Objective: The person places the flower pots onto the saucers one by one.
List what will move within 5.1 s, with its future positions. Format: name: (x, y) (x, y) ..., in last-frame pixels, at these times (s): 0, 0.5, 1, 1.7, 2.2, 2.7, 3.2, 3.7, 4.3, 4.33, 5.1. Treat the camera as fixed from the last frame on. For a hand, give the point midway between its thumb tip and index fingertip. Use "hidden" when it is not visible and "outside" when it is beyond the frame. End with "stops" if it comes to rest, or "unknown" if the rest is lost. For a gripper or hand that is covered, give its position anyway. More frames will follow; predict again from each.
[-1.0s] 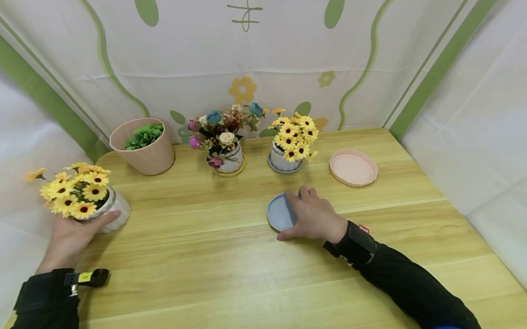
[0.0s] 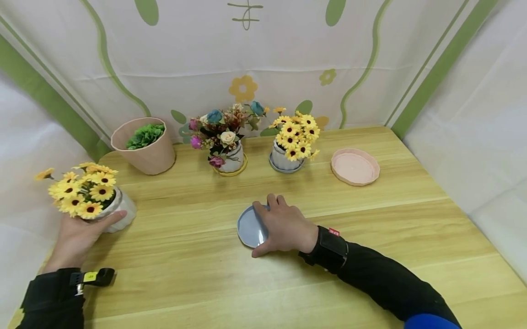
white ribbed pot of yellow flowers: (94, 197) (112, 197) (130, 196) (164, 198) (181, 199) (192, 196) (208, 194) (218, 194) stops
left hand: (101, 197) (118, 197) (137, 197) (172, 200) (188, 202) (201, 200) (214, 198) (225, 198) stops

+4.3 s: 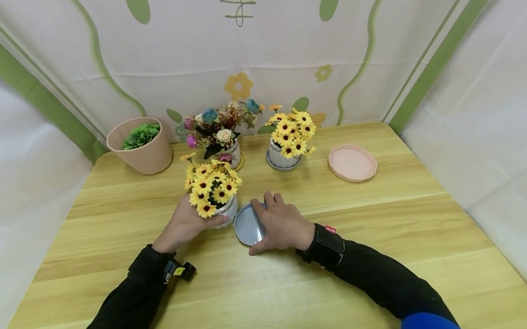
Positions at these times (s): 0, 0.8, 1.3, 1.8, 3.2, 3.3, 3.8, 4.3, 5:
white ribbed pot of yellow flowers: (214, 194) (211, 193) (222, 195) (234, 198) (248, 206) (248, 206) (248, 207) (247, 204) (241, 191)
blue-grey saucer: (249, 225) (249, 225) (248, 227) (249, 233) (250, 243) (250, 244) (250, 245) (249, 243) (245, 228)
left hand: (221, 199) (220, 196) (229, 201) (241, 204) (255, 217) (256, 217) (257, 217) (255, 212) (250, 198)
right hand: (249, 229) (248, 228) (245, 223) (250, 223) (248, 224) (247, 224) (245, 227) (244, 222) (239, 206)

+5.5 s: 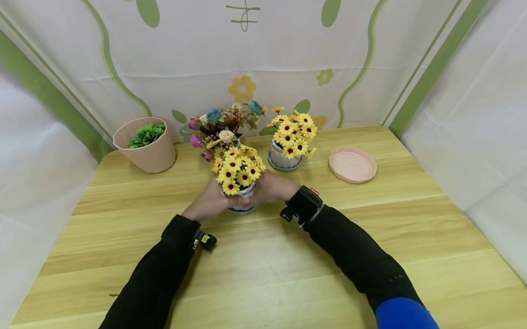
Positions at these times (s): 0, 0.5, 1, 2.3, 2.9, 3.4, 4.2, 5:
white ribbed pot of yellow flowers: (240, 175) (237, 166) (236, 162) (240, 153) stops
blue-grey saucer: (242, 209) (240, 199) (239, 194) (242, 184) stops
left hand: (246, 183) (243, 172) (242, 167) (244, 157) unknown
right hand: (239, 191) (238, 182) (238, 177) (242, 166) (244, 165) (245, 172) (283, 189) (351, 164)

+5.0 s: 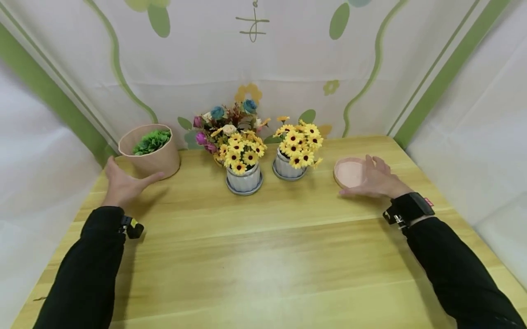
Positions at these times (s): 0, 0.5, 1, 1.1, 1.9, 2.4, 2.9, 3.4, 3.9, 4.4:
pink saucer: (353, 174) (354, 174) (353, 174) (353, 174) (338, 189) (323, 206) (302, 229) (280, 243) (266, 248) (266, 248)
left hand: (130, 162) (139, 150) (141, 148) (141, 148) (141, 148) (142, 148) (141, 148) (142, 149) (141, 151) (142, 157)
right hand: (356, 173) (355, 175) (354, 176) (354, 177) (339, 193) (323, 211) (302, 232) (278, 247) (264, 252) (264, 252)

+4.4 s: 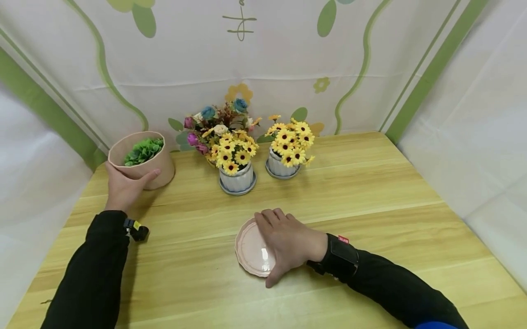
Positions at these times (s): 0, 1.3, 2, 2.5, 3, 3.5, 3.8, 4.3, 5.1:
pink pot with green plant: (142, 160) (148, 184) (163, 192) (180, 200) (197, 206) (206, 210) (206, 210) (206, 209) (222, 214)
left hand: (132, 160) (136, 188) (151, 196) (169, 203) (186, 210) (196, 214) (195, 214) (194, 213) (210, 219)

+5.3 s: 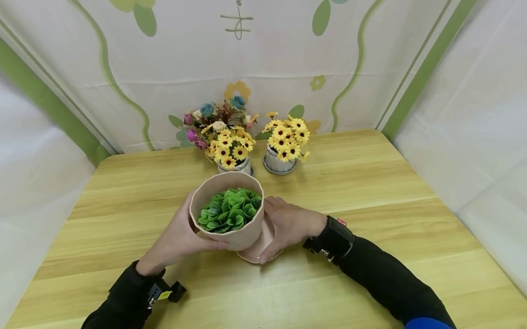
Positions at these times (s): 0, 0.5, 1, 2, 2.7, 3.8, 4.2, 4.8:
pink pot with green plant: (229, 211) (248, 217) (249, 218) (249, 219) (236, 221) (204, 213) (193, 205) (182, 190)
pink saucer: (256, 249) (260, 257) (260, 257) (260, 257) (249, 259) (223, 249) (212, 241) (201, 224)
left hand: (216, 213) (236, 219) (239, 220) (239, 219) (226, 223) (198, 215) (188, 208) (174, 193)
right hand: (255, 230) (256, 234) (258, 233) (260, 215) (244, 218) (213, 204) (200, 202) (191, 188)

